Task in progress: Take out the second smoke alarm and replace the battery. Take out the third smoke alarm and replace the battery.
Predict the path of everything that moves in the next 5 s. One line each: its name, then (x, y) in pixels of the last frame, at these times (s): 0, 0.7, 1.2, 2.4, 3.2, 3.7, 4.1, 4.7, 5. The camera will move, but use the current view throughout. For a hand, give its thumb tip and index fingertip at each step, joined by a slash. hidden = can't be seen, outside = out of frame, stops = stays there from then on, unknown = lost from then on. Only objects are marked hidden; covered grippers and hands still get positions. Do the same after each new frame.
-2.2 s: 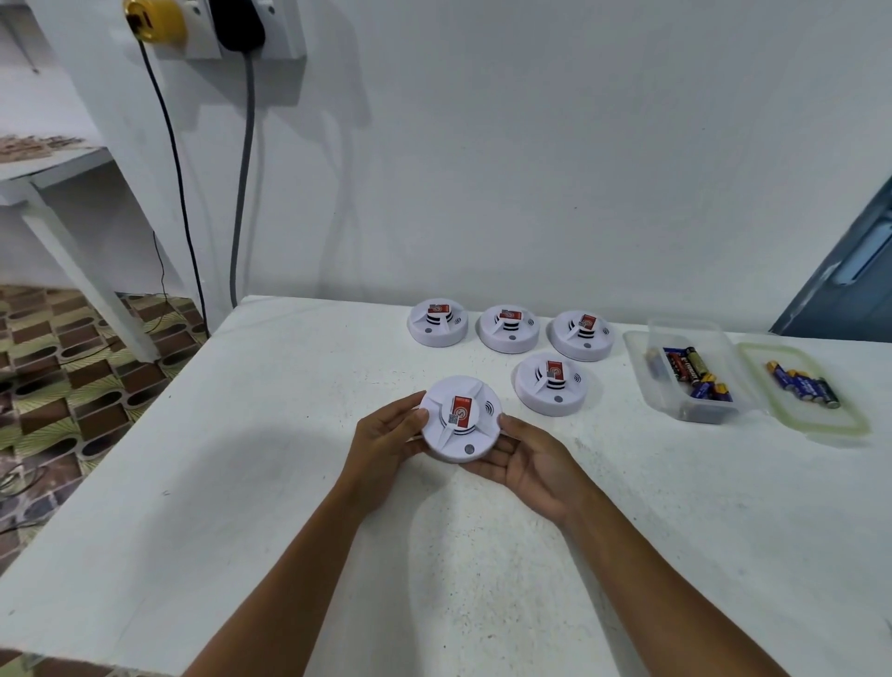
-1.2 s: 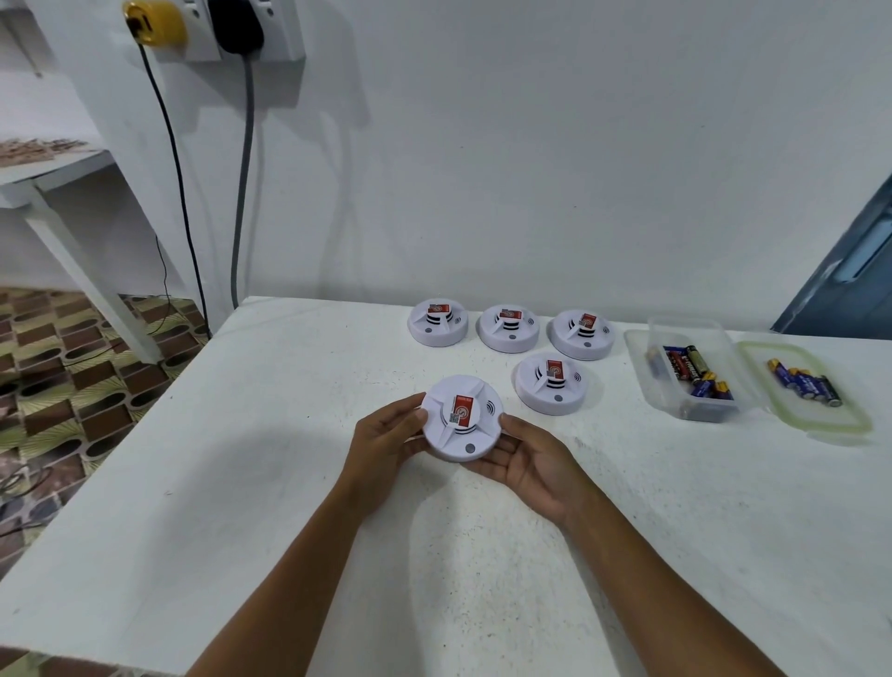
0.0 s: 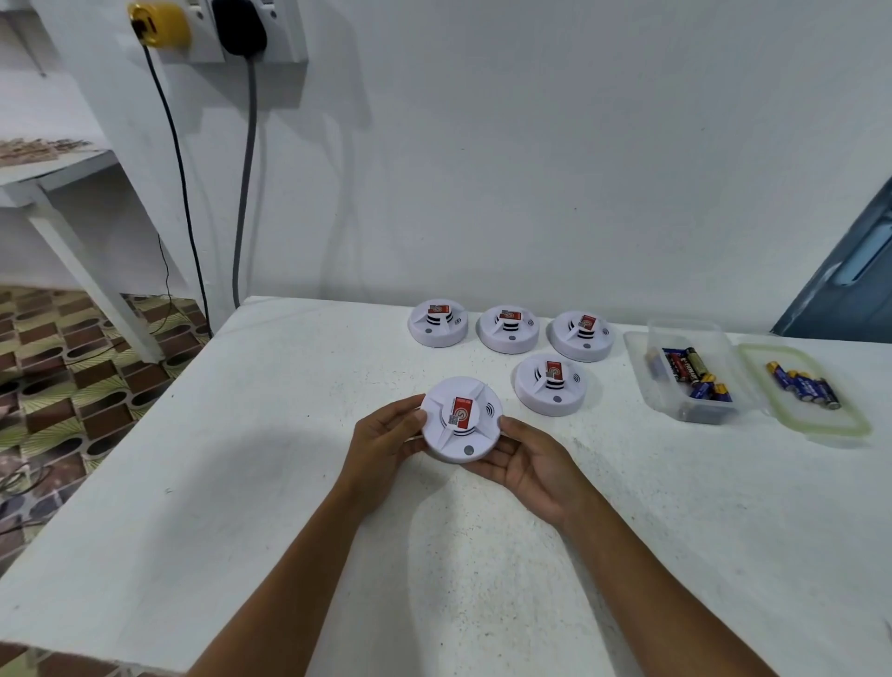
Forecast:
white round smoke alarm: (461, 419) (461, 419) (461, 422) (467, 373) stops
white round smoke alarm: (438, 321) (438, 321) (438, 321) (438, 321) (438, 321) (438, 321) (443, 315) (454, 278) (461, 296)
white plastic mounting plate: hidden hidden hidden hidden hidden hidden hidden (462, 267) (470, 285)
left hand: (421, 413)/(434, 397) (421, 413)/(432, 398) (421, 415)/(432, 400) (482, 400)/(453, 350) (485, 397)/(452, 349) (445, 324)/(421, 304) (466, 323)/(440, 303) (434, 253)/(477, 249) (440, 260)/(487, 272)
right hand: (494, 422)/(471, 420) (495, 422)/(472, 419) (492, 426)/(477, 420) (522, 407)/(558, 372) (524, 405)/(557, 373) (542, 357)/(560, 334) (486, 332)/(493, 302) (455, 298)/(469, 242) (467, 316)/(474, 261)

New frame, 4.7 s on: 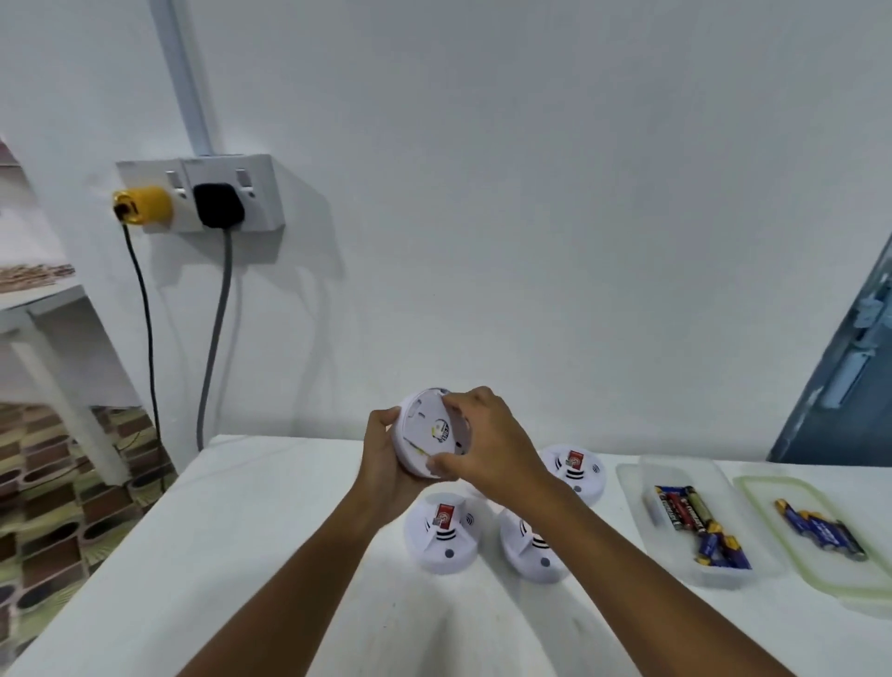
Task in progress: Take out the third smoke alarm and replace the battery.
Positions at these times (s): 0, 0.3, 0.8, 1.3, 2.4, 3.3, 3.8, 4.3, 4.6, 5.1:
white round smoke alarm: (426, 434) (434, 456) (437, 475) (452, 506) (804, 465) (801, 473) (776, 458) (790, 460) (797, 460) (811, 462)
white plastic mounting plate: (432, 431) (440, 450) (501, 470) (504, 648) (464, 648) stops
blue and yellow AA battery: hidden hidden (461, 491) (476, 522) (841, 478) (855, 483) hidden hidden hidden hidden
black AA battery: hidden hidden (452, 481) (466, 511) (828, 471) (822, 478) (797, 464) (815, 466) (822, 469) (837, 484)
left hand: (404, 409)/(450, 402) (411, 417)/(460, 429) (412, 444)/(460, 452) (427, 477)/(469, 482) (787, 432)/(824, 443) (781, 437)/(811, 449) (759, 424)/(788, 434) (778, 425)/(808, 437) (781, 424)/(818, 439) (780, 429)/(853, 448)
right hand: (426, 459)/(441, 394) (440, 483)/(446, 418) (485, 528)/(505, 468) outside/(531, 651) (844, 489)/(829, 461) (846, 470)/(869, 471) (801, 531)/(807, 522) (831, 477)/(820, 458) (837, 478)/(815, 455) (839, 481)/(811, 474)

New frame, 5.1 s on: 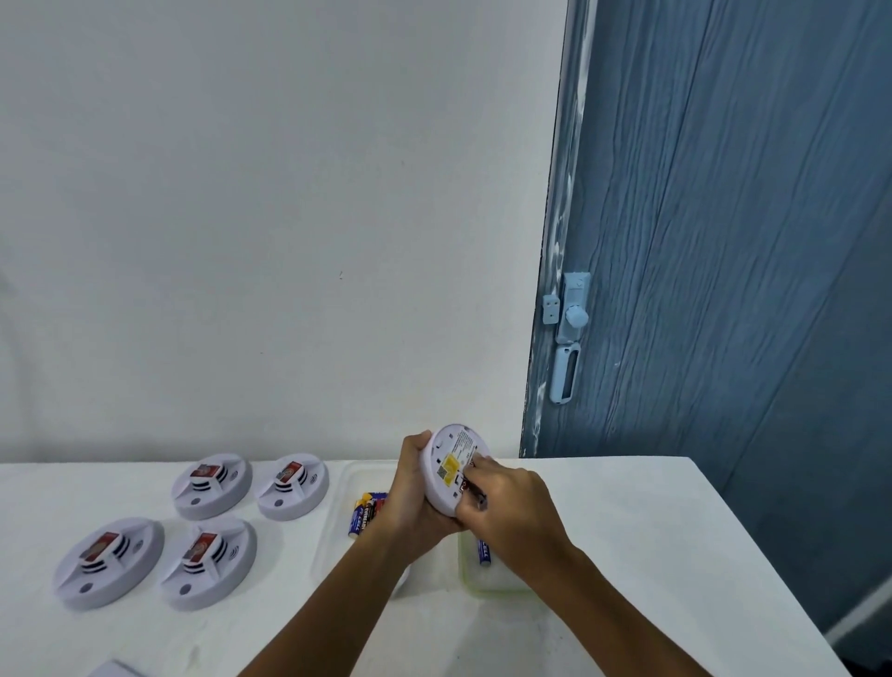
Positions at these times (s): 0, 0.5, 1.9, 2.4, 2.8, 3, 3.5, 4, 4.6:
white round smoke alarm: (454, 468) (450, 471) (303, 481) (266, 485) (278, 477) (283, 478) (297, 474) (293, 468) (284, 477)
blue and yellow AA battery: hidden hidden hidden hidden (354, 500) (354, 475) (322, 484) (322, 481) (306, 489)
left hand: (432, 435)/(480, 452) (434, 435)/(476, 450) (276, 450)/(332, 449) (236, 452)/(293, 453) (248, 443)/(306, 444) (254, 443)/(313, 445) (269, 439)/(328, 445) (266, 431)/(323, 439) (252, 446)/(311, 446)
right hand: (462, 487)/(462, 479) (470, 491)/(451, 467) (399, 515)/(374, 518) (361, 524)/(344, 515) (352, 494)/(345, 479) (349, 483)/(353, 471) (329, 456)/(342, 458) (368, 480)/(336, 456) (383, 499)/(367, 501)

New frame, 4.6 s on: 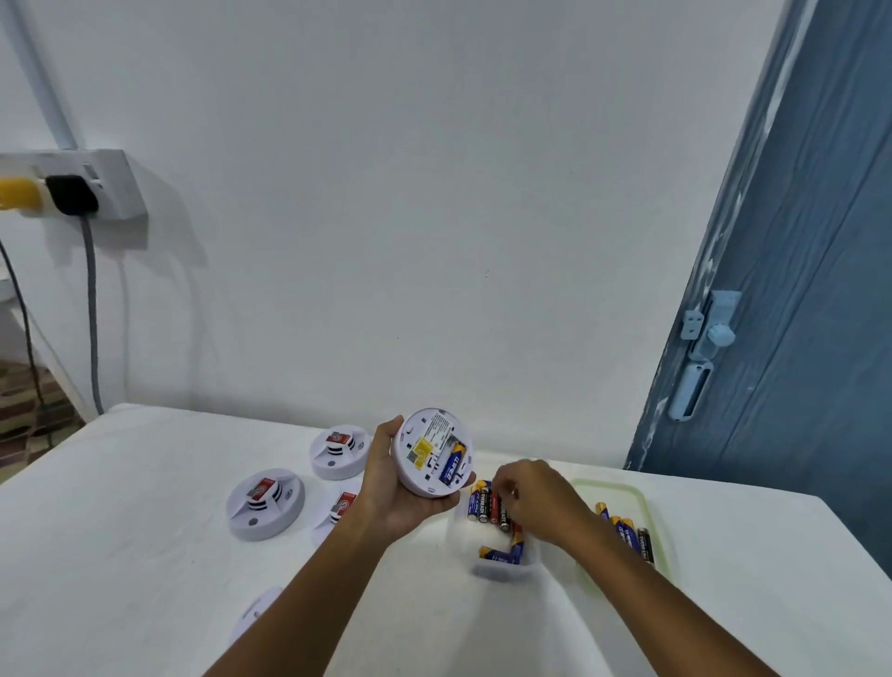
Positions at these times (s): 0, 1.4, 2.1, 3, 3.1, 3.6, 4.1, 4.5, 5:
white round smoke alarm: (433, 452) (436, 457) (448, 448) (457, 454) (455, 454) (453, 453) (421, 477) (293, 506) (169, 565)
white plastic mounting plate: (255, 614) (255, 614) (255, 614) (255, 614) (255, 614) (255, 614) (255, 614) (255, 614) (233, 637)
blue and yellow AA battery: (452, 466) (455, 469) (470, 455) (476, 475) (474, 475) (472, 470) (443, 492) (316, 520) (191, 577)
blue and yellow AA battery: hidden (471, 455) (460, 453) (466, 464) (464, 464) (463, 460) (433, 481) (306, 512) (183, 569)
left hand: (411, 420)/(453, 428) (414, 425)/(456, 435) (427, 420)/(472, 430) (433, 418)/(482, 431) (432, 419)/(480, 431) (429, 419)/(477, 433) (388, 442)/(442, 453) (262, 468)/(319, 477) (139, 539)/(220, 539)
right hand: (510, 487)/(492, 487) (480, 458)/(486, 456) (453, 473)/(484, 429) (474, 446)/(476, 430) (471, 445)/(474, 429) (479, 457)/(472, 431) (460, 463)/(453, 449) (370, 518)/(369, 503) (242, 676)/(283, 601)

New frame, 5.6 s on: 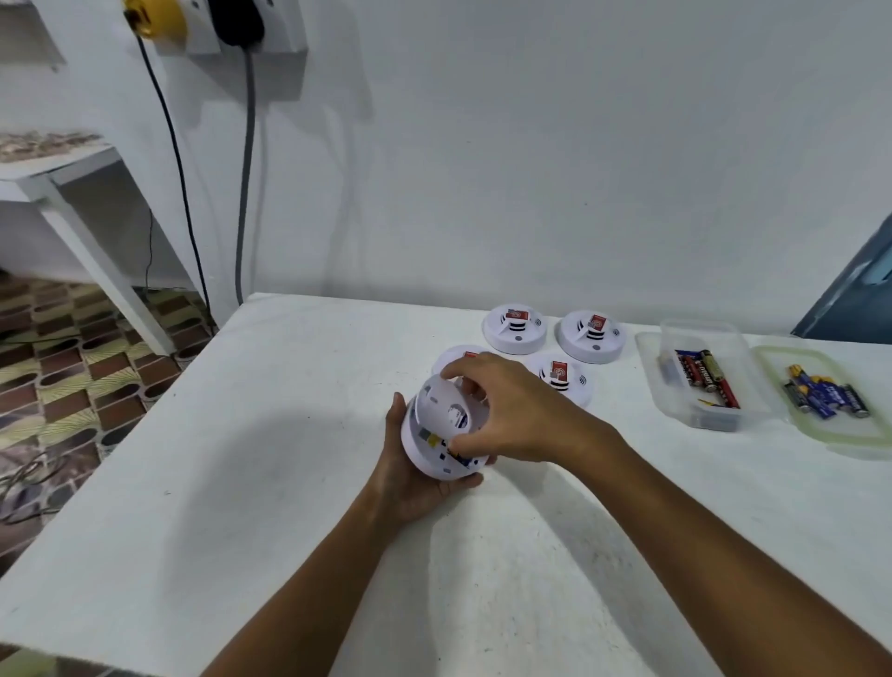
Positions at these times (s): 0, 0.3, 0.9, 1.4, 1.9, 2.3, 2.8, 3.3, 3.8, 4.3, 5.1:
white round smoke alarm: (442, 438) (444, 438) (449, 436) (455, 444) (457, 442) (458, 442) (488, 431) (523, 412) (523, 427) stops
white plastic mounting plate: (449, 409) (442, 419) (450, 428) (459, 434) (460, 431) (465, 432) hidden hidden hidden hidden hidden
left hand: (410, 382)/(467, 398) (401, 387)/(472, 407) (414, 394)/(471, 415) (429, 391)/(489, 418) (435, 415)/(489, 421) (445, 402)/(488, 409) (481, 374)/(482, 397) (496, 408)/(497, 392) (493, 428)/(501, 408) (480, 423)/(497, 407) (487, 438)/(493, 405)
right hand: (451, 441)/(440, 374) (440, 450)/(434, 378) (443, 455)/(437, 389) (451, 458)/(454, 400) (448, 448)/(451, 390) (453, 435)/(457, 394) (471, 450)/(480, 418) (525, 453)/(527, 411) (519, 466)/(532, 424) (518, 463)/(531, 424) (562, 419)/(531, 416)

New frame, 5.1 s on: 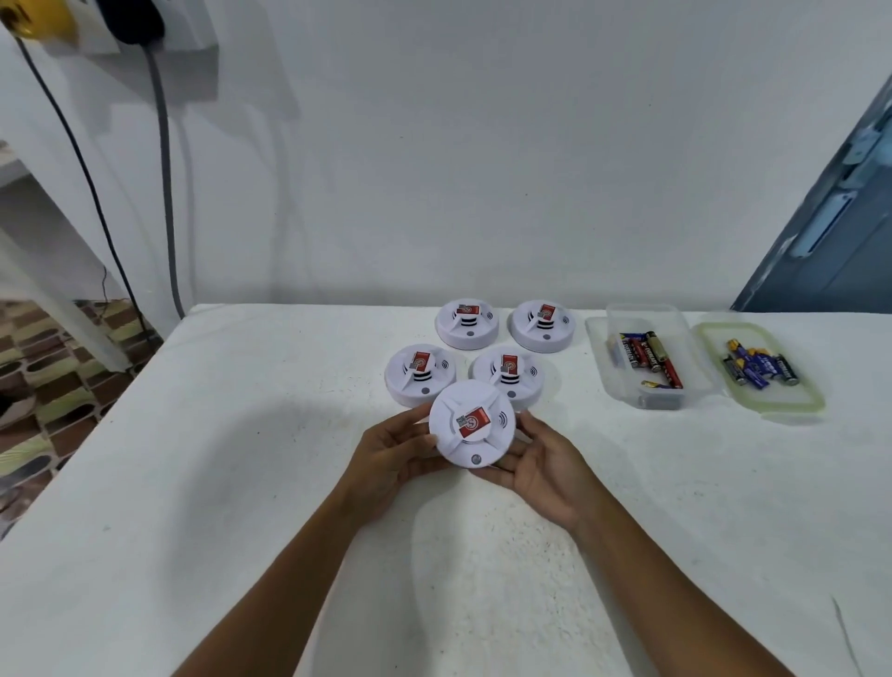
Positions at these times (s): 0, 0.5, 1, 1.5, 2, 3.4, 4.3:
left hand: (436, 440)/(443, 406) (417, 413)/(437, 400) (419, 409)/(441, 396) (403, 411)/(437, 400) (418, 408)/(439, 396) (403, 408)/(437, 401) (441, 432)/(440, 398)

